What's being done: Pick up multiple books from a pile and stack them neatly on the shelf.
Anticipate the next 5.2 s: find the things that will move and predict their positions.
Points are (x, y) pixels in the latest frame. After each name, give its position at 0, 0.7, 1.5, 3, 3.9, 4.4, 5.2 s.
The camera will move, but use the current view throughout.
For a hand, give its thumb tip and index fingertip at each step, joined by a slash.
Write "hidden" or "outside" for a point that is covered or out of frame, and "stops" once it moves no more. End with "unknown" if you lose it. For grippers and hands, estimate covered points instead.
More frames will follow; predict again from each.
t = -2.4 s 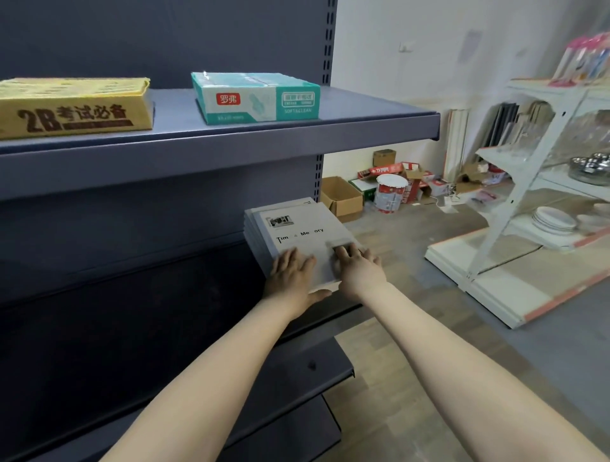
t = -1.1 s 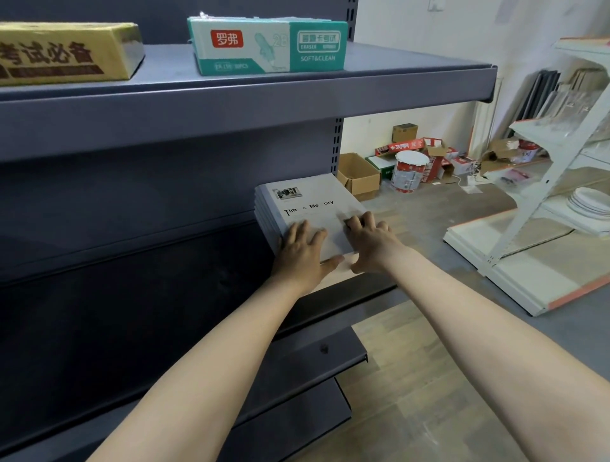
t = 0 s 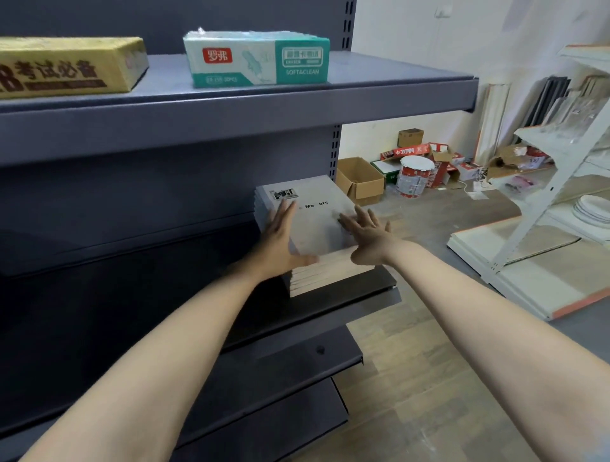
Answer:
grey notebook with black photo cover: hidden outside outside outside outside outside (298, 253)
left hand: (320, 259)/(295, 201) (117, 293)/(119, 240) outside outside outside outside (247, 294)/(279, 258)
right hand: (361, 256)/(341, 212) (164, 259)/(150, 221) outside outside outside (75, 292)/outside (350, 283)/(322, 259)

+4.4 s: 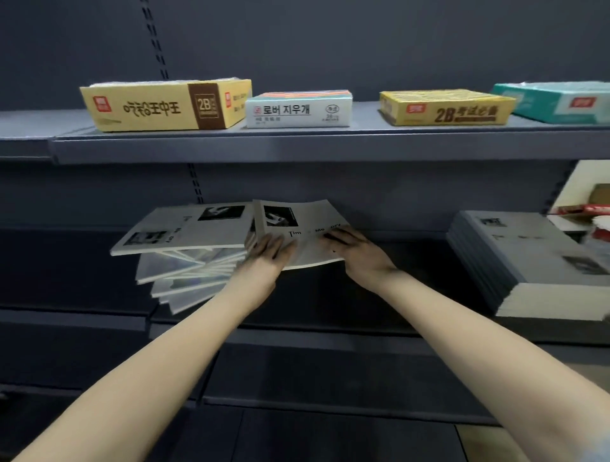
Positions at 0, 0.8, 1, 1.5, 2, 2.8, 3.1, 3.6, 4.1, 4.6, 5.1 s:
grey notebook with black photo cover: (303, 231) (522, 271) (533, 273) (537, 264) (534, 254) (524, 245) (523, 247) (524, 245) (539, 246) (530, 242) (530, 242)
left hand: (259, 270)/(294, 236) (474, 294)/(509, 273) (487, 296)/(522, 276) (567, 312)/(540, 271) (561, 297)/(538, 259) (564, 287)/(524, 253) (561, 286)/(523, 251) (561, 287)/(533, 253) (523, 295)/(497, 240) (407, 269)/(389, 227) (276, 253)/(265, 217)
right hand: (354, 252)/(320, 229) (597, 319)/(560, 287) (600, 337)/(594, 296) outside/(604, 281) outside/(599, 267) (597, 296)/(586, 260) (596, 296)/(584, 258) (601, 289)/(585, 260) (555, 280)/(538, 255) (432, 248)/(423, 234) (296, 237)/(293, 227)

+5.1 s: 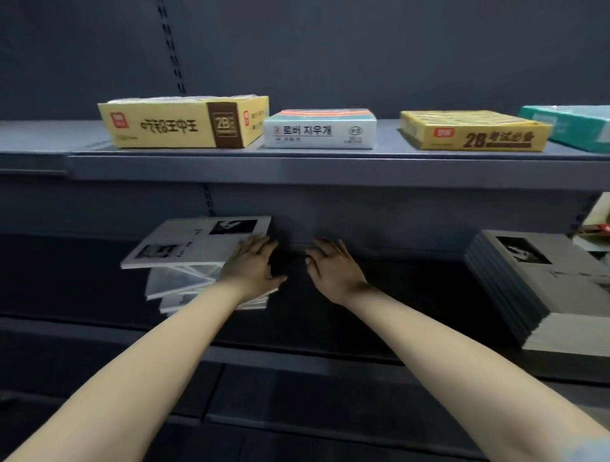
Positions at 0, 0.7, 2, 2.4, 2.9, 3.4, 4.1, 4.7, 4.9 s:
grey notebook with black photo cover: (196, 240) (214, 241) (205, 251) (227, 255) (249, 253) (386, 250) (587, 306) (566, 278) (563, 274)
left hand: (286, 272)/(276, 233) (197, 283)/(189, 247) (190, 307)/(198, 277) (182, 320)/(193, 291) (206, 311)/(238, 270) (360, 289)/(398, 253) (567, 343)/(575, 329) (583, 330)/(572, 284) (582, 324)/(569, 280)
right hand: (308, 256)/(305, 245) (204, 262)/(211, 245) (223, 283)/(209, 280) (267, 290)/(250, 266) (295, 277)/(261, 267) (453, 286)/(417, 265) outside outside outside

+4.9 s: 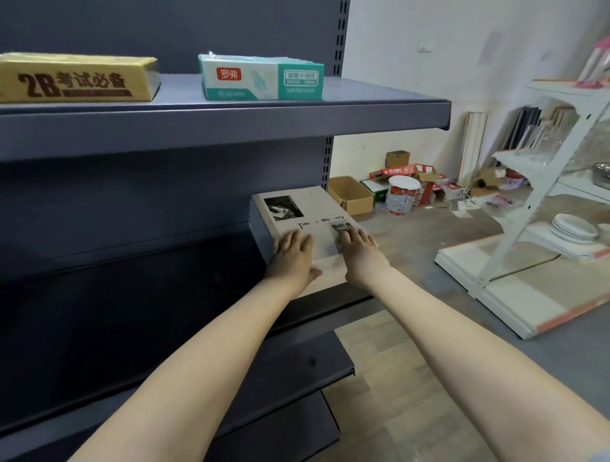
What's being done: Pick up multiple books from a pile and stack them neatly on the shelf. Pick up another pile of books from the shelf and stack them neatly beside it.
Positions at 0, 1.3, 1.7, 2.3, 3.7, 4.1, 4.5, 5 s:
left hand: (320, 265)/(309, 229) (322, 253)/(309, 229) (310, 264)/(287, 218) (132, 294)/(120, 246) outside outside outside outside
right hand: (352, 266)/(343, 234) (346, 263)/(342, 229) (359, 252)/(341, 226) (178, 263)/(170, 236) outside outside outside outside

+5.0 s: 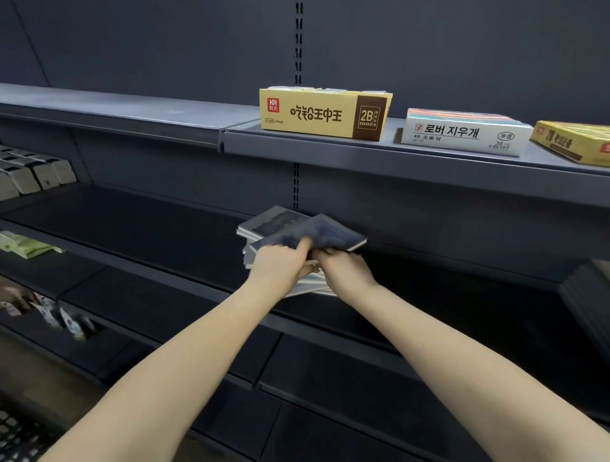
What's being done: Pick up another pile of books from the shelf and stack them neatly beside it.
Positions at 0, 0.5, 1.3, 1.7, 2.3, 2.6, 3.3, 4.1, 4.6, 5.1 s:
blue plastic-covered notebook with cloudy picture: (310, 238) (329, 245) (485, 330) (547, 358) (551, 343) (550, 335) (550, 317) (545, 310) (547, 311) (541, 310)
left hand: (307, 283)/(298, 256) (299, 293)/(304, 272) (490, 354)/(472, 338) (560, 405)/(545, 381) (533, 377)/(549, 352) (534, 368)/(548, 342) (535, 350)/(548, 330) (527, 341)/(538, 323) (534, 335)/(543, 321) (526, 337)/(530, 323)
right hand: (324, 261)/(312, 250) (349, 278)/(341, 257) (559, 416)/(529, 384) outside/(599, 414) (603, 400)/(589, 378) (583, 416)/(586, 392) (588, 358)/(584, 356) (591, 352)/(577, 339) (586, 353)/(574, 346) (592, 373)/(575, 342)

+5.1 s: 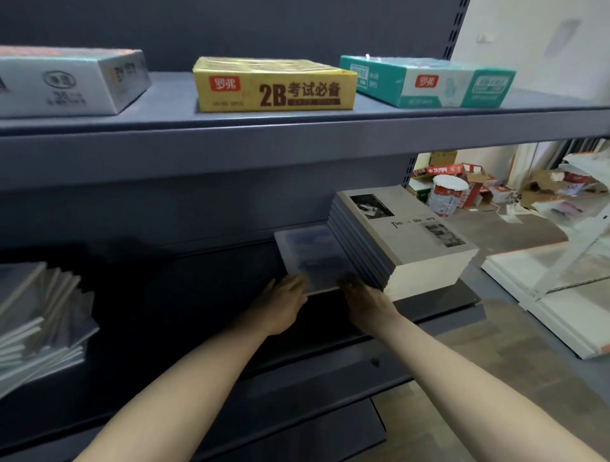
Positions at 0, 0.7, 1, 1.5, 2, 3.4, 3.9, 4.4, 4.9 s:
blue plastic-covered notebook with yellow pattern: (15, 286) (15, 286) (15, 286) (14, 282) (19, 299) (266, 267) (326, 287) (324, 275) (314, 260)
left hand: (304, 292)/(307, 274) (73, 321)/(78, 275) outside outside outside (222, 323)/(259, 289) (309, 327)/(338, 305) (318, 319)/(332, 293) (318, 319)/(312, 299)
right hand: (353, 298)/(339, 275) (115, 331)/(109, 311) outside outside (32, 324)/outside (301, 323)/(274, 309) (355, 345)/(347, 313) (369, 327)/(347, 303) (347, 289)/(341, 276)

